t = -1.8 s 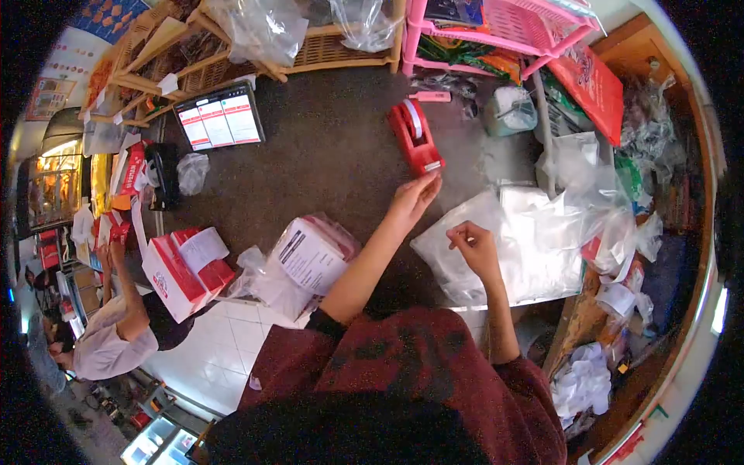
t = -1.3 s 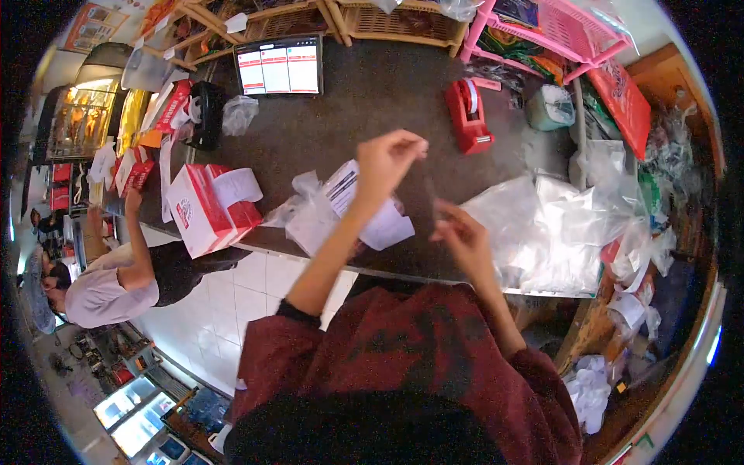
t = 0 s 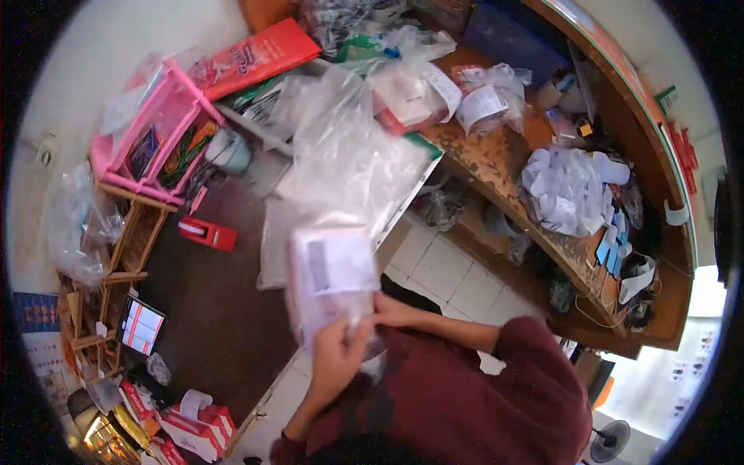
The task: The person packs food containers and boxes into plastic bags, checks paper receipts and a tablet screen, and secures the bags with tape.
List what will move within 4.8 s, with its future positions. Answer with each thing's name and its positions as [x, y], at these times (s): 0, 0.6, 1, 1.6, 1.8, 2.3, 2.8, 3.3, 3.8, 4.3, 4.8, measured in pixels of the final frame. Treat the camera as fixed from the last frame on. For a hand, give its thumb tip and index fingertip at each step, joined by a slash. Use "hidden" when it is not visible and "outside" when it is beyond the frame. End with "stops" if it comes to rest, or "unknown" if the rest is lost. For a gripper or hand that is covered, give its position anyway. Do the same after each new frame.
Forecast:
bagged food box with receipt: [332, 285] [505, 141] [499, 145] [499, 145] [499, 145] [499, 145] [499, 145] hidden hidden hidden hidden
large clear plastic bag: [325, 186] [325, 186] [325, 186] [303, 241] [281, 252] [261, 313] [259, 341] [203, 432] [195, 392] [180, 383] [180, 383]
long paper receipt: [194, 403] [194, 403] [194, 403] [194, 403] [194, 403] [194, 403] [194, 403] [194, 403] [194, 403] [180, 397] [146, 389]
left hand: [365, 321]/[358, 329] [440, 284]/[440, 275] [308, 340]/[309, 334] [328, 355]/[333, 349] [316, 328]/[320, 319] [282, 314]/[275, 318] [290, 346]/[296, 345] [248, 407]/[248, 399] [276, 393]/[262, 388] [238, 418]/[233, 413] [183, 426]/[180, 426]
right hand: [361, 321]/[350, 294] [513, 148]/[501, 156] [313, 249]/[305, 250] [341, 133]/[328, 118] [336, 157]/[319, 144] [334, 282]/[308, 260] [324, 288]/[299, 271] [249, 368]/[251, 361] [182, 341]/[171, 332] [175, 386]/[176, 381] [125, 364]/[122, 354]

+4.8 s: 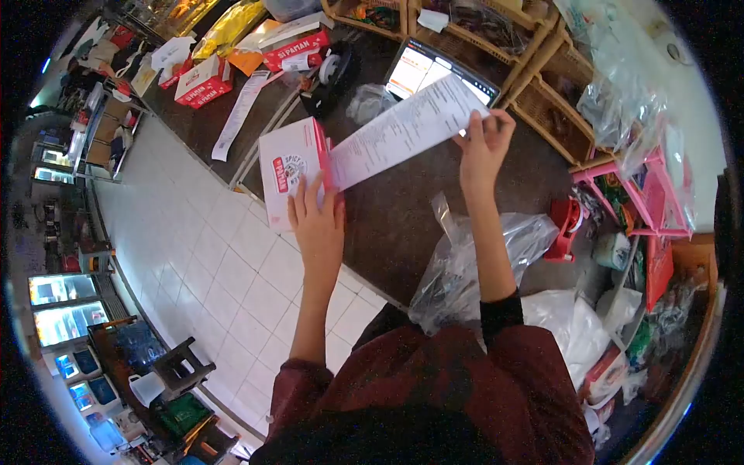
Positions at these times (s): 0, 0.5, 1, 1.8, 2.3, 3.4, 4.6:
large clear plastic bag: [471, 262] [471, 262] [471, 262] [471, 262] [512, 297] [496, 342] [508, 316]
long paper receipt: [405, 131] [447, 185] [393, 194] [402, 203] [404, 212] stops
left hand: [343, 203]/[335, 190] [442, 208]/[439, 178] [367, 103]/[381, 100] [408, 278]/[408, 259] [484, 286]/[475, 263] [522, 375]/[531, 363] [463, 311]/[467, 306]
right hand: [473, 116]/[490, 114] [482, 160]/[502, 125] [412, 246]/[412, 236] [435, 282]/[437, 257] [519, 323]/[519, 317] [559, 313]/[560, 306] [495, 218]/[513, 194]

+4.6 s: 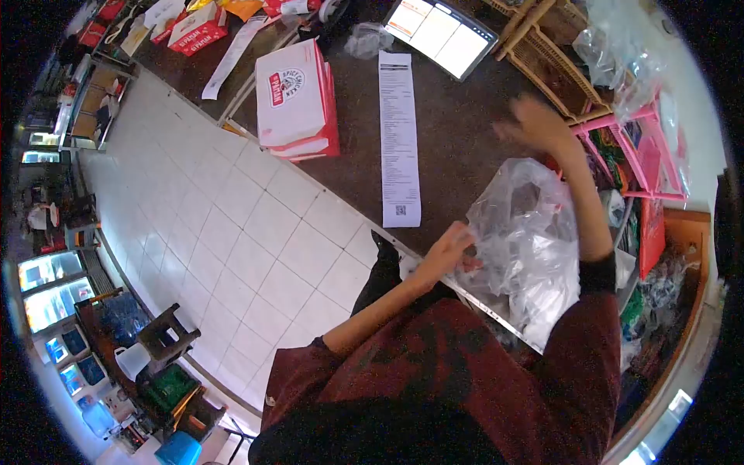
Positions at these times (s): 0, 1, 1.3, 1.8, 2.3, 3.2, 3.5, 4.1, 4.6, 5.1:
large clear plastic bag: [521, 227] [511, 248] [513, 227] [533, 270] [501, 255] [510, 269] [497, 276] [504, 265] [489, 241] [519, 246]
red and white food box: [291, 95] [425, 149] [495, 269] [510, 245] [477, 250] [504, 244] [503, 278] [515, 233] [483, 222] [488, 231]
left hand: [465, 235]/[469, 233] [448, 225]/[462, 220] [483, 242]/[493, 233] [541, 383]/[541, 373] [537, 284]/[538, 278] [464, 298]/[470, 285] [445, 286]/[456, 262] [476, 296]/[478, 297] [445, 256]/[444, 250] [569, 320]/[587, 292]
right hand: [498, 135]/[514, 118] [437, 218]/[450, 123] [483, 286]/[522, 237] [520, 249]/[539, 233] [474, 294]/[496, 258] [521, 243]/[538, 224] [517, 280]/[531, 250] [516, 233]/[558, 225] [467, 219]/[514, 200] [551, 308]/[554, 293]

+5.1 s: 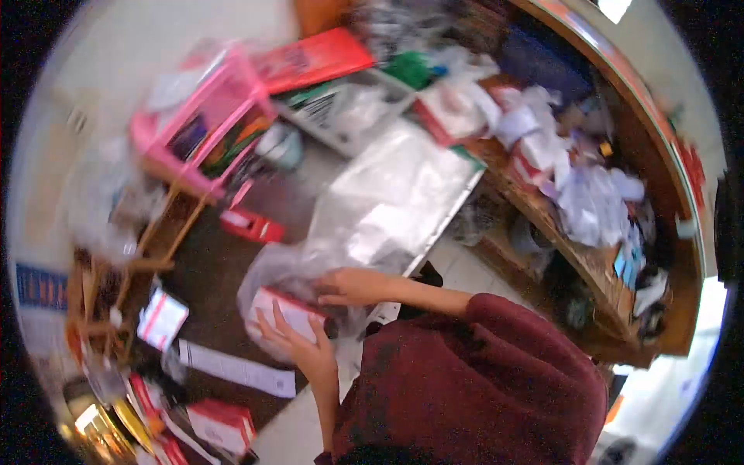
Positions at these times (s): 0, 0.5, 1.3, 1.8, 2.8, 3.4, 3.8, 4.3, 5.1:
large clear plastic bag: [296, 296] [287, 295] [287, 295] [287, 295] [287, 295] [303, 306] [280, 340] [261, 338] [258, 338]
red and white food box: [221, 425] [221, 425] [221, 425] [221, 425] [221, 425] [221, 425] [221, 425] [215, 423] [271, 353]
small clear bag with receipt: hidden [541, 114] [541, 114] [541, 114] [595, 10] hidden hidden hidden hidden
left hand: [313, 313]/[277, 300] [469, 168]/[459, 154] [455, 164]/[445, 151] [456, 161]/[444, 150] [442, 166]/[439, 160] [356, 345]/[323, 353] [309, 408]/[297, 400] [314, 425]/[302, 413] [250, 403]/[232, 391]
right hand: [328, 298]/[324, 279] [552, 164]/[559, 165] [520, 113]/[515, 94] [521, 110]/[519, 93] [581, 20]/[579, 17] [444, 18]/[436, 1] [191, 410]/[184, 394] [229, 438]/[195, 425] [295, 357]/[254, 312]

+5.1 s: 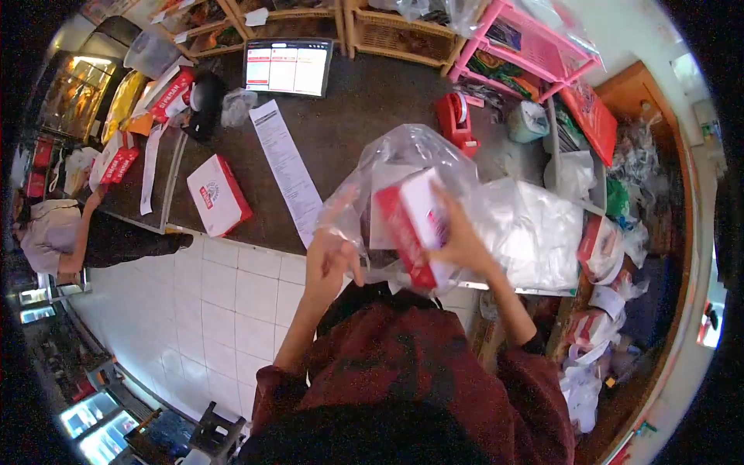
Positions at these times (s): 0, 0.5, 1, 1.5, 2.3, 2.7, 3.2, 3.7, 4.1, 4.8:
large clear plastic bag: [395, 198] [419, 215] [432, 218] [393, 205] [417, 219] [425, 239] [398, 210] [394, 204] [399, 186] [443, 201]
red and white food box: [388, 192] [388, 192] [390, 213] [390, 205] [387, 198] [411, 242] [374, 192] [374, 205] stops
red and white food box: [416, 228] [446, 200] [430, 194] [430, 194] [430, 194] [430, 194] [430, 194] [438, 200] [401, 162] [456, 237]
left hand: [350, 241]/[343, 209] [442, 275]/[444, 260] [528, 314]/[535, 302] [427, 247]/[429, 241] [372, 254]/[383, 258] [361, 252]/[368, 251] [355, 250]/[357, 248] [404, 258]/[379, 223] [340, 240]/[345, 221] [348, 104]/[380, 84]
right hand: [422, 254]/[438, 185] [395, 209]/[434, 181] [371, 228]/[388, 170] [363, 214]/[383, 163] [366, 193]/[379, 149] [384, 246]/[378, 192] [340, 203]/[347, 157] [422, 214]/[448, 183] [394, 180]/[411, 132] [560, 226]/[584, 158]

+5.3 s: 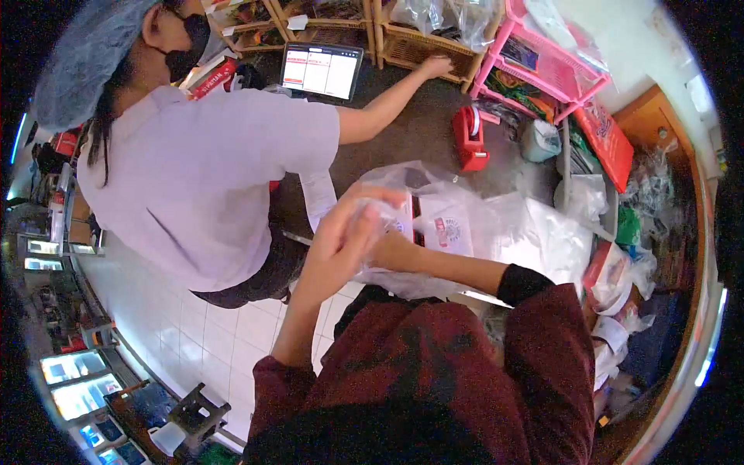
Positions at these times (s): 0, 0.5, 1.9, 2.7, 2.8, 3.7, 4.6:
large clear plastic bag: [418, 227] [404, 235] [342, 245] [425, 247] [397, 243] [485, 219] [467, 238]
red and white food box: hidden hidden [270, 159] [340, 216] [371, 243] [436, 238] [436, 238]
left hand: [367, 206]/[386, 199] [345, 268]/[355, 267] [302, 285]/[312, 279] [297, 217]/[318, 202] [290, 220]/[309, 201] [319, 218]/[323, 194] [400, 265]/[386, 238]
right hand: [368, 257]/[358, 243] [390, 222]/[397, 226] [259, 176]/[257, 141] [391, 268]/[367, 153] [405, 281]/[377, 193] [587, 189]/[596, 175] [488, 296]/[478, 280]

